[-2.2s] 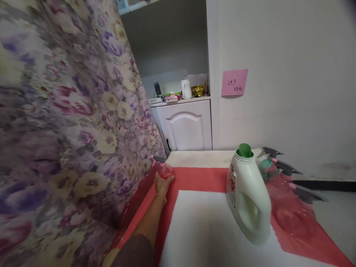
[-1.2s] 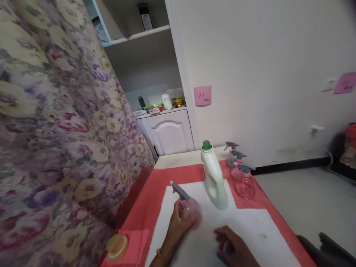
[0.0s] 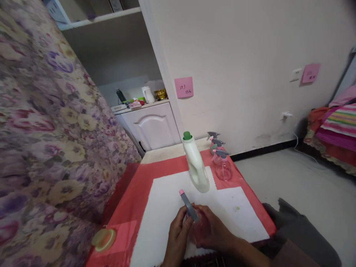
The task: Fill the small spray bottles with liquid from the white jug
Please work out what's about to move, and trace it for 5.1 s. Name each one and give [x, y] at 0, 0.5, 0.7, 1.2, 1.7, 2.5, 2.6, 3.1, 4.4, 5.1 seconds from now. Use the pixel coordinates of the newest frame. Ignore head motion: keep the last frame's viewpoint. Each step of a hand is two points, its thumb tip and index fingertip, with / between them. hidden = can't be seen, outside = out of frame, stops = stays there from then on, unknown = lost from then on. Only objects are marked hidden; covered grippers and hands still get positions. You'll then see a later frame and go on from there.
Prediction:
clear pink spray bottle: [200, 229] [199, 229] [199, 228] [200, 229] [199, 234] [196, 226] [196, 227] [194, 225] [196, 222] [195, 221]
gray and pink trigger spray head with tube: [189, 206] [188, 207] [188, 206] [188, 206] [178, 202] [170, 202] [170, 203] [167, 203] [165, 205] [133, 208]
left hand: [192, 216]/[193, 205] [193, 215]/[192, 208] [193, 215]/[192, 205] [195, 215]/[192, 204] [184, 211]/[185, 204] [176, 208]/[177, 200] [176, 208]/[177, 200] [174, 208]/[174, 200] [168, 209]/[171, 202] [147, 209]/[145, 199]
right hand: [198, 251]/[194, 208] [197, 249]/[195, 208] [198, 249]/[195, 209] [199, 246]/[196, 210] [212, 250]/[193, 219] [206, 248]/[196, 211] [208, 240]/[196, 212] [205, 241]/[196, 210] [200, 248]/[200, 208] [201, 243]/[201, 206]

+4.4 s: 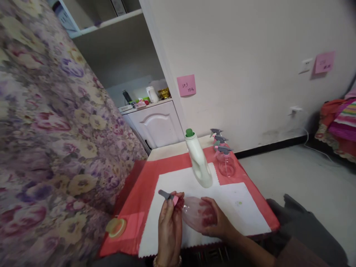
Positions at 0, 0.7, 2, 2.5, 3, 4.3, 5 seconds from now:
clear pink spray bottle: [198, 214] [198, 212] [199, 211] [197, 211] [191, 213] [181, 208] [183, 208]
gray and pink trigger spray head with tube: [169, 197] [140, 197] [156, 201] stops
white jug with green spout: [198, 159] [198, 159] [198, 159] [198, 159] [198, 159] [198, 159] [199, 167]
left hand: [171, 200]/[174, 194] [152, 199]/[150, 190] [150, 206]/[156, 199] [190, 223]/[187, 196] [191, 226]/[187, 202] [182, 216]/[176, 196] [181, 222]/[177, 197]
right hand: [202, 236]/[202, 201] [203, 232]/[203, 199] [203, 228]/[203, 198] [200, 231]/[202, 198] [196, 232]/[198, 201] [198, 169]/[201, 163] [193, 166]/[199, 169]

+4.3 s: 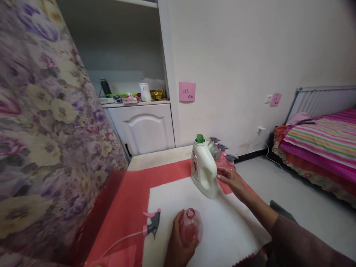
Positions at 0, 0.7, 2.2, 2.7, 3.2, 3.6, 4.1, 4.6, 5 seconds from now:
white jug with green spout: [204, 168] [209, 175] hidden [246, 203] [246, 201] [247, 200] stops
left hand: [193, 237]/[182, 212] [192, 247]/[183, 213] [192, 248]/[182, 216] stops
right hand: [217, 176]/[214, 169] [211, 172]/[216, 176] unknown

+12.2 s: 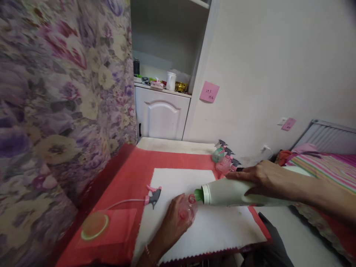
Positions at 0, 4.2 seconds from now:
white jug with green spout: [250, 190] [243, 196]
right hand: [245, 193]/[228, 177] [241, 185]/[234, 168]

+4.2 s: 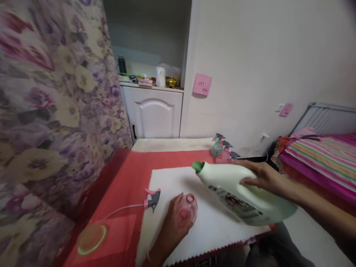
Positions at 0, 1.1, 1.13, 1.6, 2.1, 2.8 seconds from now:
clear pink spray bottle: [186, 211] [186, 208] [186, 207] [187, 206] [187, 207] [221, 207]
white jug with green spout: [244, 192] [190, 159] [191, 159] stops
left hand: [190, 220]/[184, 196] [192, 210]/[186, 194] [192, 210]/[186, 194] [196, 214]/[190, 194] [194, 213]/[181, 194] [229, 219]/[210, 194]
right hand: [241, 181]/[232, 163] [192, 176]/[198, 159] [192, 176]/[198, 159] [191, 180]/[197, 161] [207, 206]/[204, 190] [224, 226]/[220, 191]

